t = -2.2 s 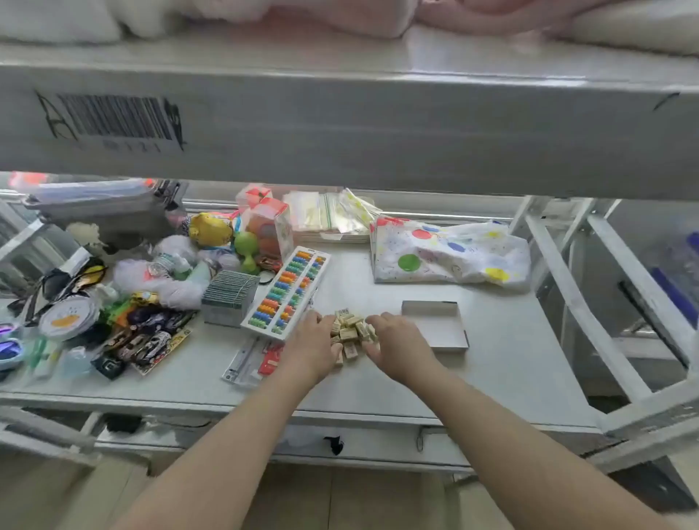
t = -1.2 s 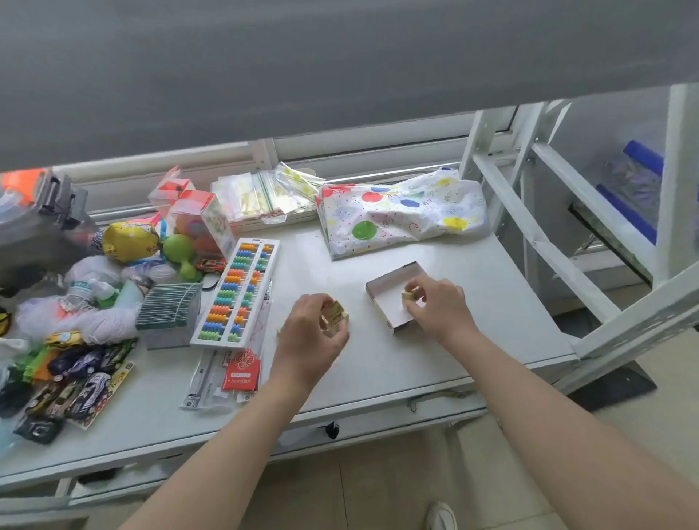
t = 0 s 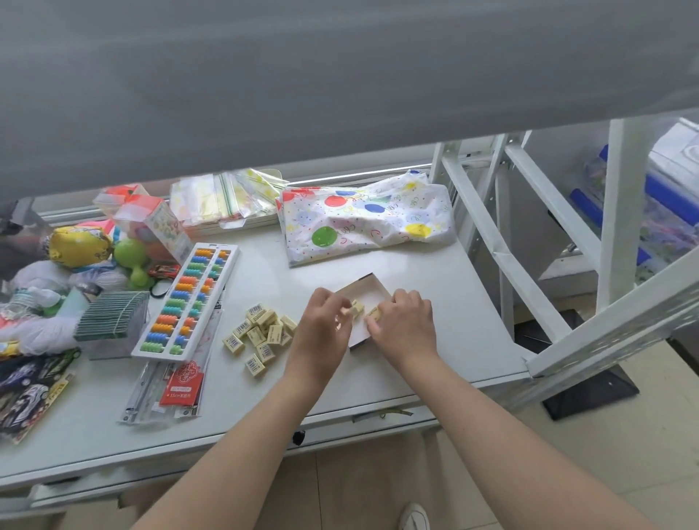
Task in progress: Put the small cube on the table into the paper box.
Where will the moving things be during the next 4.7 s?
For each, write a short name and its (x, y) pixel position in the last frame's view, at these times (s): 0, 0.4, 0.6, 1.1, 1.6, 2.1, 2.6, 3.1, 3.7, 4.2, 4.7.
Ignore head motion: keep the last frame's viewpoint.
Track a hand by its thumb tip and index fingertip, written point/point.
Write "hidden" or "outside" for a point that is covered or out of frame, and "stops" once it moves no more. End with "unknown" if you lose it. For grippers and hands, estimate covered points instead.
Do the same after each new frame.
small cream eraser: hidden hidden hidden (255, 362) (264, 352) (326, 320) (351, 326) stops
small cream eraser: hidden hidden hidden (293, 323) (311, 317) (380, 306) stops
small cream eraser: hidden hidden hidden hidden hidden hidden hidden hidden (266, 352) (256, 355) (328, 313)
small cream eraser: hidden hidden hidden hidden hidden hidden hidden hidden hidden (278, 329) (376, 309)
left hand: (348, 315)/(348, 309) (346, 330)/(350, 312) (301, 343)/(298, 322) (259, 370)/(242, 344) (268, 364)/(258, 348) (332, 323)/(321, 319) (343, 316)/(339, 313) (333, 309)/(334, 310) (283, 354)/(262, 344) (264, 357)/(251, 335) (332, 319)/(320, 314)
right hand: (369, 313)/(384, 316) (363, 320)/(382, 321) (337, 333)/(345, 324) (295, 325)/(286, 315) (311, 334)/(310, 313) (381, 316)/(377, 301) (394, 305)/(380, 305) (388, 300)/(368, 288) (286, 344)/(287, 319) (277, 338)/(280, 324) (365, 322)/(373, 305)

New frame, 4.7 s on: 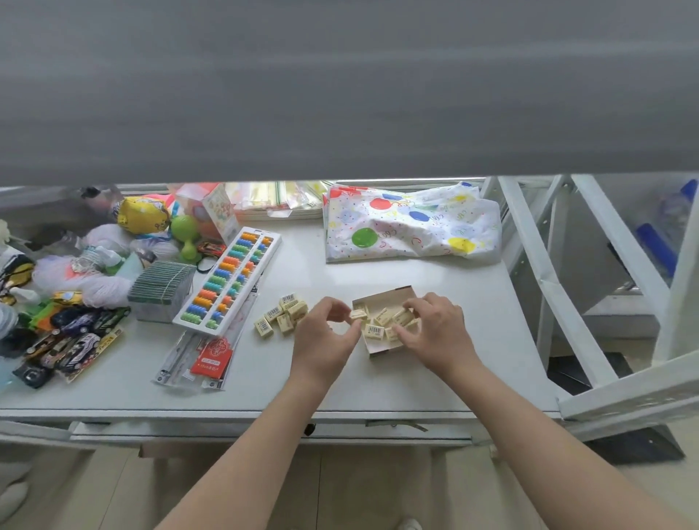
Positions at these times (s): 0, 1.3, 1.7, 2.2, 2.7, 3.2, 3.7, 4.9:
small cream eraser: (358, 315) (379, 307) (376, 307) (368, 309) (360, 311) stops
small cream eraser: (406, 319) (414, 331) (414, 328) (413, 332) stops
small cream eraser: hidden hidden hidden hidden hidden (295, 320) (344, 327) (368, 346)
small cream eraser: hidden hidden hidden hidden hidden (327, 324) (386, 309) (399, 316)
left hand: (361, 321)/(350, 314) (373, 309)/(373, 308) (367, 308)/(368, 305) (302, 322)/(283, 306) (295, 321)/(293, 309) (306, 326)/(302, 306) (352, 334)/(346, 322) (361, 340)/(366, 343)
right hand: (393, 330)/(403, 314) (414, 331)/(421, 330) (418, 326)/(422, 329) (369, 336)/(377, 331) (306, 349)/(316, 341) (325, 331)/(325, 315) (385, 325)/(389, 308) (401, 317)/(391, 314)

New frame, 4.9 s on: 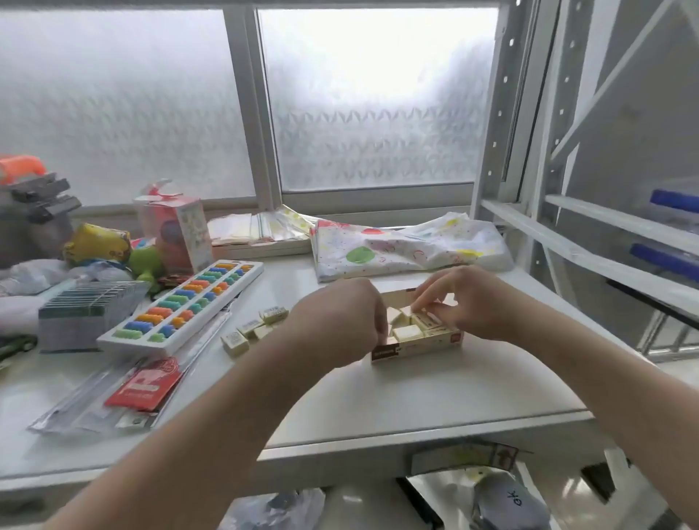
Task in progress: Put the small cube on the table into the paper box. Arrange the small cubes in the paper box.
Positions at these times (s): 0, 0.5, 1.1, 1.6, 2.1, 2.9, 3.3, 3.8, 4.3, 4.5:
small cream eraser: (388, 341) hidden hidden (367, 351) stops
small cream eraser: (419, 314) hidden hidden (402, 318) stops
small cream eraser: hidden hidden hidden (309, 292) (372, 287) (394, 327) stops
small cream eraser: hidden hidden hidden (374, 276) (412, 282) (397, 310) (395, 308) stops
small cream eraser: hidden hidden hidden hidden hidden hidden hidden (269, 312) (281, 290) (319, 273)
small cream eraser: hidden hidden hidden hidden hidden hidden hidden (260, 334) (286, 306) (365, 268)
left hand: (377, 332)/(385, 338) (352, 343)/(375, 352) (279, 314)/(279, 311) (304, 293)/(322, 275) (374, 295)/(380, 276) (398, 333)/(387, 328) (395, 320)/(389, 313) (279, 300)/(276, 295) (286, 296)/(289, 289) (313, 270)/(329, 267)
right hand: (423, 311)/(409, 311) (417, 315)/(403, 321) (283, 331)/(275, 319) (374, 280)/(356, 267) (424, 291)/(405, 270) (404, 312)/(398, 307) (397, 303)/(391, 301) (276, 329)/(279, 316) (279, 313)/(274, 308) (374, 275)/(360, 268)

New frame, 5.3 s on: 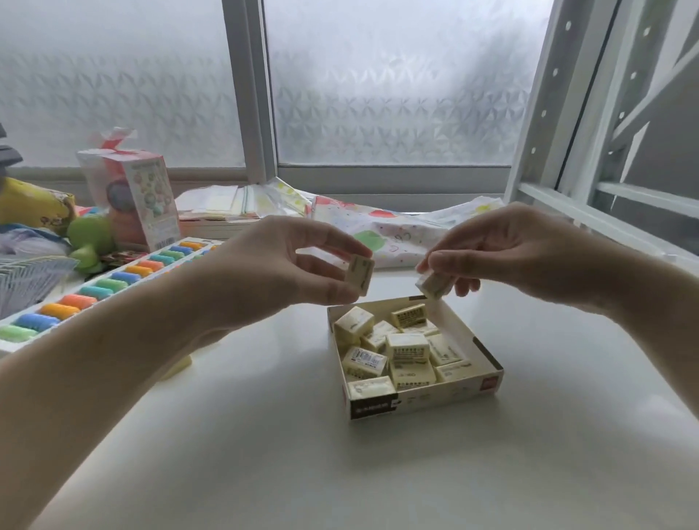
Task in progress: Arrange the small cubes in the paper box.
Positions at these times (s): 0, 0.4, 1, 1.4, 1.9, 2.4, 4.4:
small cream eraser: (359, 274) (386, 326) (375, 361) (353, 375) stops
small cream eraser: (435, 283) (422, 317) (425, 327) (422, 326) (418, 327) stops
small cream eraser: (168, 357) (168, 357) (168, 357) (168, 357) (168, 357) (184, 343) (392, 376)
small cream eraser: (196, 334) (196, 334) (196, 334) (196, 334) (196, 334) (245, 305) (454, 380)
left hand: (355, 305)/(369, 262) (394, 354)/(400, 310) (381, 379)/(410, 350) (329, 323)/(357, 306) (196, 336)/(200, 296) (199, 359)/(204, 318) (403, 353)/(419, 345)
right hand: (434, 266)/(417, 273) (406, 299)/(419, 305) (403, 309)/(415, 316) (398, 306)/(404, 310) (205, 343)/(196, 297) (231, 317)/(235, 304) (442, 337)/(439, 340)

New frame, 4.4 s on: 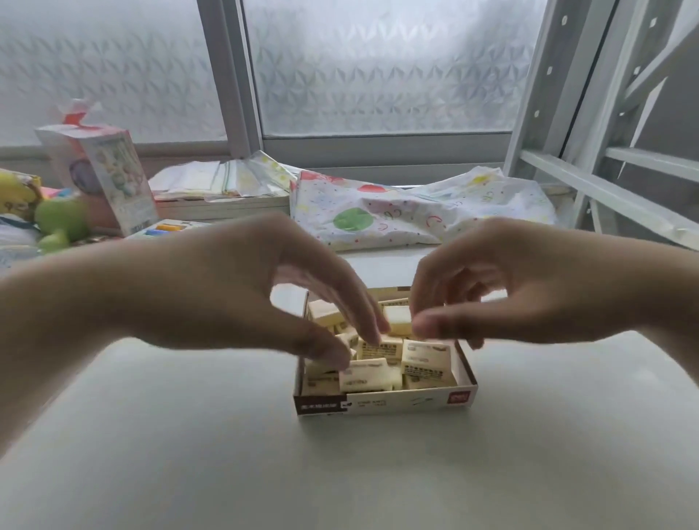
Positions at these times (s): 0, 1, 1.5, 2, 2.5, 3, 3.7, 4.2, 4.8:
small cream eraser: (352, 334) (352, 334) (352, 334) (353, 342) (346, 332) (341, 339) (356, 334) (365, 314) (350, 315)
small cream eraser: (325, 314) (348, 280) (393, 362) (382, 371) stops
small cream eraser: (398, 319) (410, 315) (409, 337) (414, 339) (417, 341) stops
small cream eraser: (366, 376) (372, 405) stops
left hand: (373, 354)/(394, 343) (363, 298)/(360, 281) (415, 361)/(392, 334) (369, 350)/(384, 328) (364, 348)/(369, 323) (333, 333)/(334, 334) (342, 355)/(364, 325) (346, 340)/(356, 317) (335, 339)/(350, 327)
right hand: (419, 335)/(419, 334) (426, 345)/(411, 316) (421, 344)/(409, 323) (395, 327)/(380, 324) (398, 340)/(393, 324) (346, 330)/(337, 329) (342, 355)/(336, 337) (362, 341)/(361, 322) (341, 339)/(360, 330)

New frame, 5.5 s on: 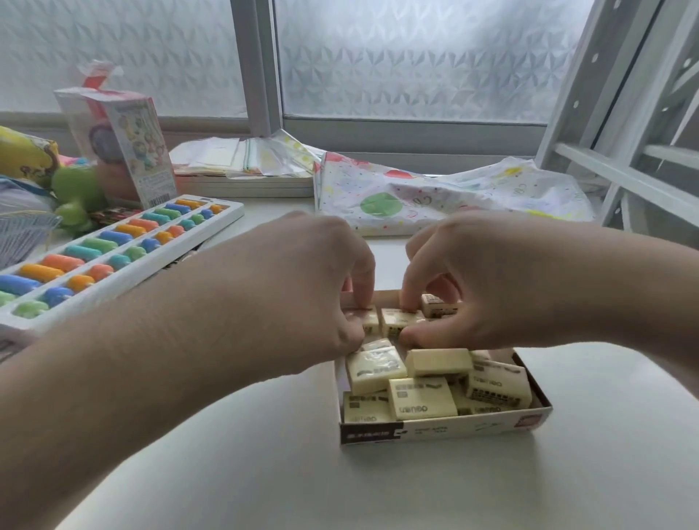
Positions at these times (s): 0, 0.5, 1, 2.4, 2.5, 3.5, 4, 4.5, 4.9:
small cream eraser: (402, 322) (408, 326) (411, 318) (404, 324) (409, 314) (401, 331) (378, 328) stops
left hand: (379, 320)/(376, 312) (436, 321)/(414, 307) (435, 319)/(417, 310) (400, 327)/(381, 314) (402, 324)/(374, 309) (392, 340)/(375, 311) (393, 334)/(376, 315) (406, 335)/(383, 315) (407, 335)/(381, 315)
right hand: (379, 341)/(402, 326) (445, 299)/(441, 303) (444, 311)/(450, 302) (384, 353)/(375, 336) (402, 344)/(382, 325) (397, 357)/(368, 324) (390, 347)/(371, 338) (442, 319)/(445, 313) (445, 321)/(451, 304)

